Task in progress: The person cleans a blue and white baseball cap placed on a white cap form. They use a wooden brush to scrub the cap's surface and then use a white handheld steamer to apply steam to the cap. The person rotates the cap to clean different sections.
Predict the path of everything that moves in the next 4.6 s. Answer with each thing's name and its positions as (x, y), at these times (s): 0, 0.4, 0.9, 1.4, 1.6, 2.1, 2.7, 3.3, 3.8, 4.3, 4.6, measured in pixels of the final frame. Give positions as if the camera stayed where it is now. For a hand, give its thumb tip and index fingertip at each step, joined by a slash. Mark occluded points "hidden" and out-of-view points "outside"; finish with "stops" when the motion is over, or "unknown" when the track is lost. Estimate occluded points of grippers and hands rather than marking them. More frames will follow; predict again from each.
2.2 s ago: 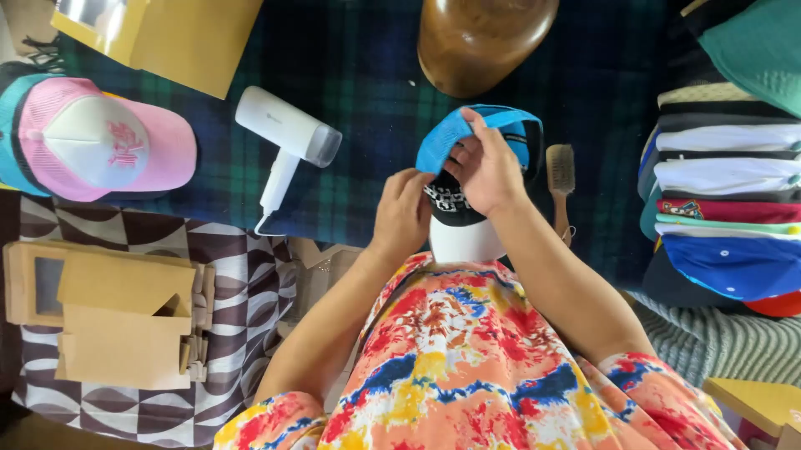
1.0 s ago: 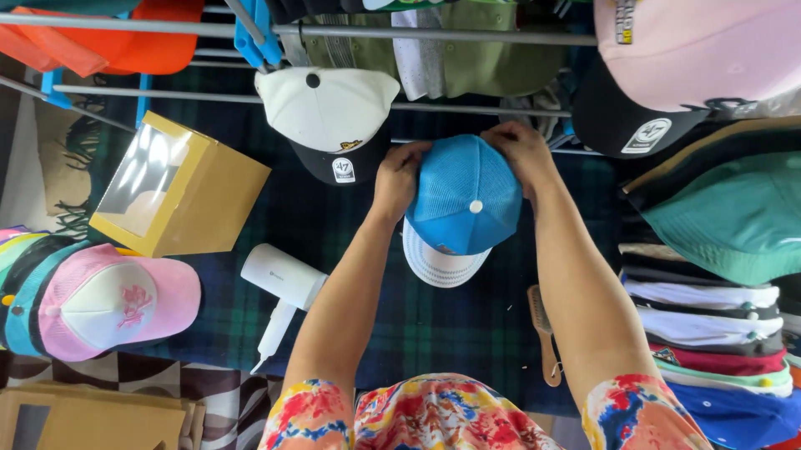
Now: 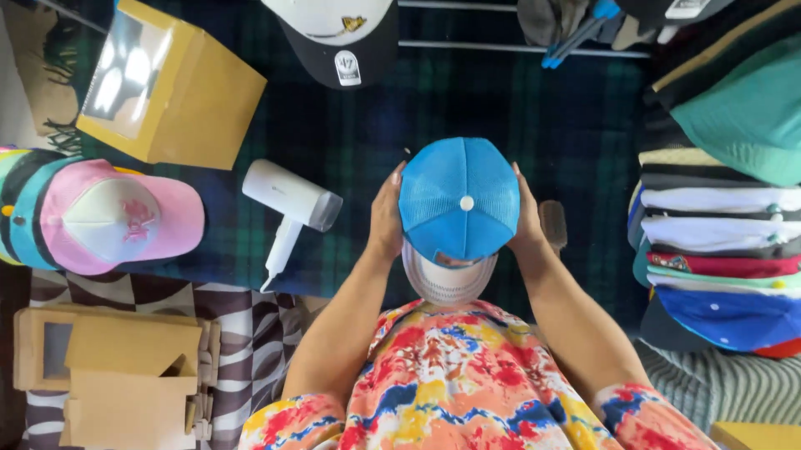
wooden brush: (553, 233) (553, 233) (553, 233) (553, 233) (553, 233) (553, 233) (553, 233) hidden hidden (558, 237) (574, 204)
left hand: (395, 172)/(405, 160) (401, 224)/(395, 209) (403, 194)/(401, 185) (437, 144)/(445, 146) (439, 143)/(446, 146) (391, 188)/(392, 185) (408, 230)/(412, 243) (405, 233)/(409, 247) (406, 236)/(412, 250) (444, 282)/(433, 256) (479, 273)/(484, 257)
right hand: (504, 163)/(491, 152) (518, 192)/(508, 181) (536, 181)/(531, 169) (484, 145)/(480, 148) (482, 144)/(481, 154) (524, 178)/(513, 183) (518, 214)/(511, 215) (516, 181)/(515, 151) (488, 145)/(477, 135) (544, 264)/(568, 247) (556, 228)/(557, 233)

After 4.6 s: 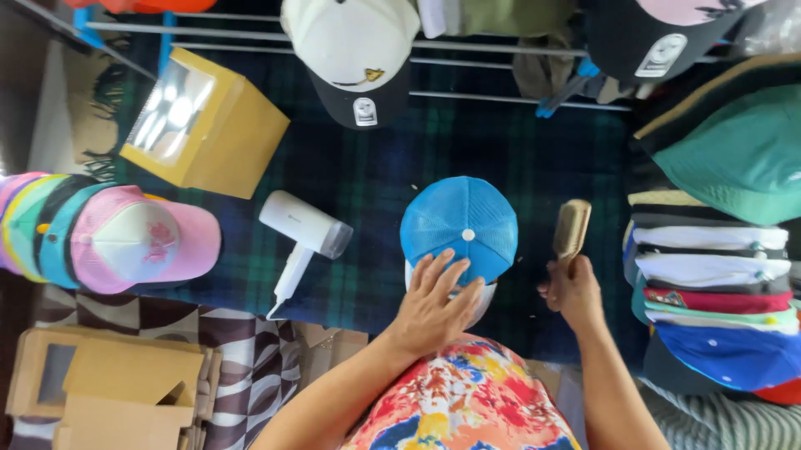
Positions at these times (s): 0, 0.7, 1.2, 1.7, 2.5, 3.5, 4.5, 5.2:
wooden brush: (569, 240) (465, 214) (488, 194) (482, 215) (539, 231) (529, 251) (479, 195) (456, 169)
left hand: (480, 298)/(485, 282) (493, 287)/(498, 273) (477, 287)/(500, 276) (491, 278)/(508, 263) (486, 181)/(484, 188) (474, 171)/(475, 172) (487, 222)/(476, 197) (449, 169)/(439, 174)
right hand: (553, 263)/(554, 268) (495, 227)/(476, 215) (514, 226)/(506, 210) (515, 232)/(502, 218) (549, 257)/(549, 238) (532, 283)/(537, 261) (470, 262)/(489, 232) (468, 275)/(466, 270)

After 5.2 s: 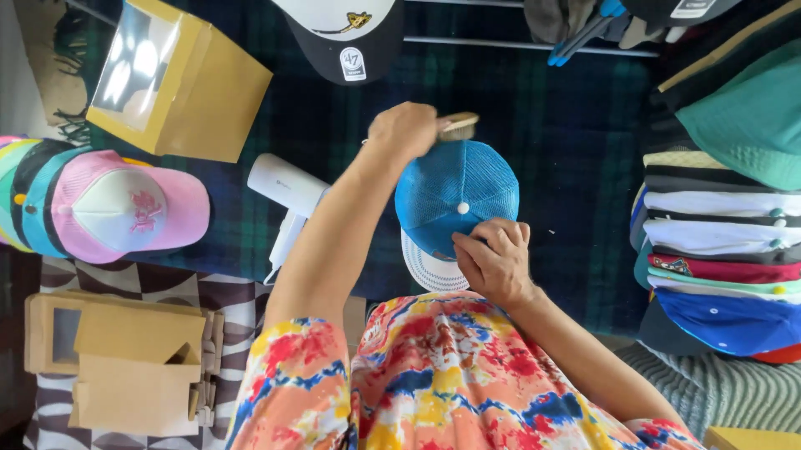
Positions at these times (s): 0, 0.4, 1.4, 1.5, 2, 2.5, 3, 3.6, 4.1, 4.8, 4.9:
wooden brush: (448, 126) (474, 179) (383, 204) (377, 214) (393, 220) (379, 222) (432, 194) (393, 166) (452, 135) (420, 137) (429, 113)
left hand: (442, 126)/(432, 131) (462, 193)/(442, 185) (378, 229)/(374, 221) (374, 230)/(368, 223) (391, 257)/(373, 227) (381, 251)/(368, 224) (403, 227)/(416, 203) (373, 204)/(374, 172) (425, 154)/(436, 128) (401, 141)/(409, 139) (405, 123)/(417, 113)
right hand: (458, 244)/(456, 239) (456, 245)/(456, 239) (462, 235)/(467, 218) (461, 237)/(465, 217) (462, 241)/(468, 220) (469, 231)/(471, 218) stops

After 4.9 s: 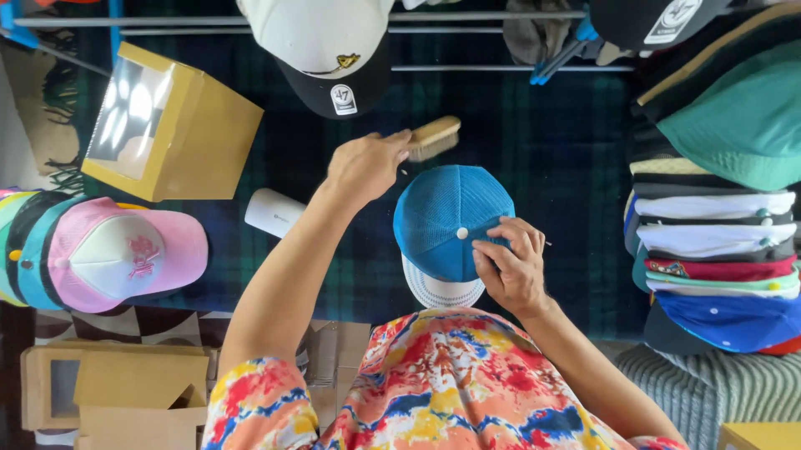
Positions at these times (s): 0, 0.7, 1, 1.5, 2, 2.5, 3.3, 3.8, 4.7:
wooden brush: (424, 140) (448, 217) (451, 145) (440, 156) (406, 168) (381, 204) (411, 239) (388, 239) (390, 234)
left hand: (401, 152)/(413, 141) (417, 220)/(438, 202) (430, 156)/(437, 145) (423, 162)/(423, 160) (385, 189)/(388, 172) (374, 247)/(362, 219) (401, 295)/(394, 264) (394, 282)/(374, 254) (394, 280)/(374, 252)
right hand: (475, 251)/(475, 243) (433, 273)/(434, 272) (432, 266)/(434, 265) (436, 272)/(434, 269) (467, 272)/(466, 258) (468, 269)/(471, 251) stops

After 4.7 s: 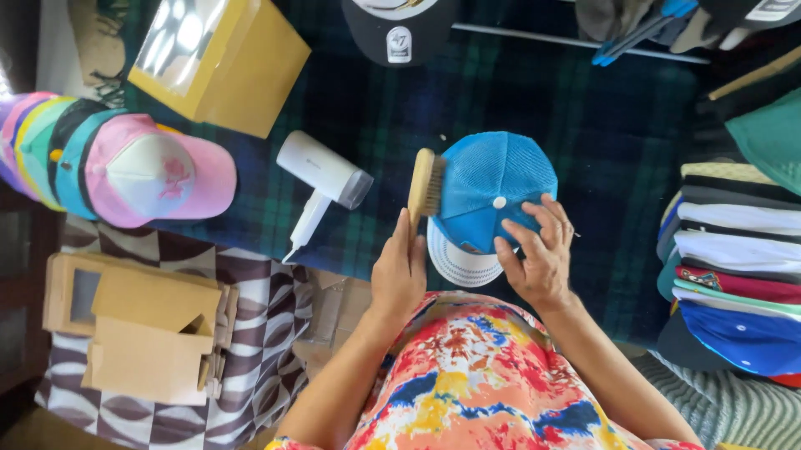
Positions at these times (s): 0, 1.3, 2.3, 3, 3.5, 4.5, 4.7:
wooden brush: (423, 194) (468, 194) (502, 196) (555, 176) (552, 232) (560, 208) (582, 204)
left hand: (420, 241)/(404, 210) (498, 233)/(501, 224) (513, 246)/(525, 236) (514, 248)/(528, 236) (472, 253)/(436, 206) (429, 252)/(432, 255) (431, 254)/(434, 259)
right hand: (496, 239)/(505, 223) (500, 243)/(495, 202) (532, 219)/(523, 191) (567, 214)/(568, 192) (553, 256)/(539, 251) (562, 236)/(543, 230) (583, 236)/(581, 229)

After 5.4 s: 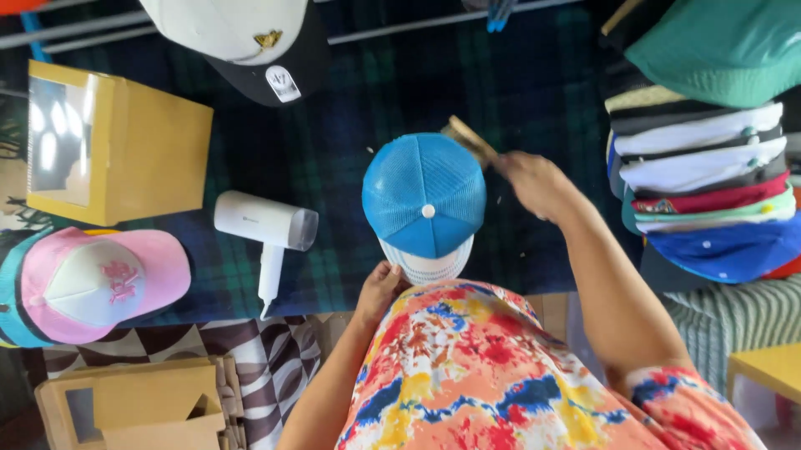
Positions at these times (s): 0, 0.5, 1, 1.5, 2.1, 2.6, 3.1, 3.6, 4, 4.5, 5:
blue and white baseball cap: (424, 206) (426, 202) (430, 193) (429, 197) (435, 191) (432, 188) (431, 190) (429, 185) (428, 189) (426, 192) (429, 196)
wooden brush: (478, 146) (515, 199) (450, 246) (477, 222) (460, 290) (412, 300) (520, 238) (535, 228) (542, 210) (552, 217) (552, 207)
left hand: (397, 267)/(402, 270) (397, 264)/(404, 267) (399, 259)/(404, 261) (396, 262)/(401, 265) (394, 261)/(402, 263) (352, 265)/(400, 259) (389, 253)/(401, 256) (388, 248)/(401, 251) (388, 249)/(403, 253) (386, 257)/(404, 253) (404, 263)/(411, 269)
right hand: (506, 170)/(502, 163) (527, 229)/(523, 232) (467, 272)/(477, 263) (493, 244)/(502, 241) (479, 306)/(484, 294) (430, 309)/(443, 302) (535, 265)/(546, 252) (547, 253)/(557, 241) (552, 239)/(563, 230) (571, 240)/(593, 248) (569, 235)/(579, 238)

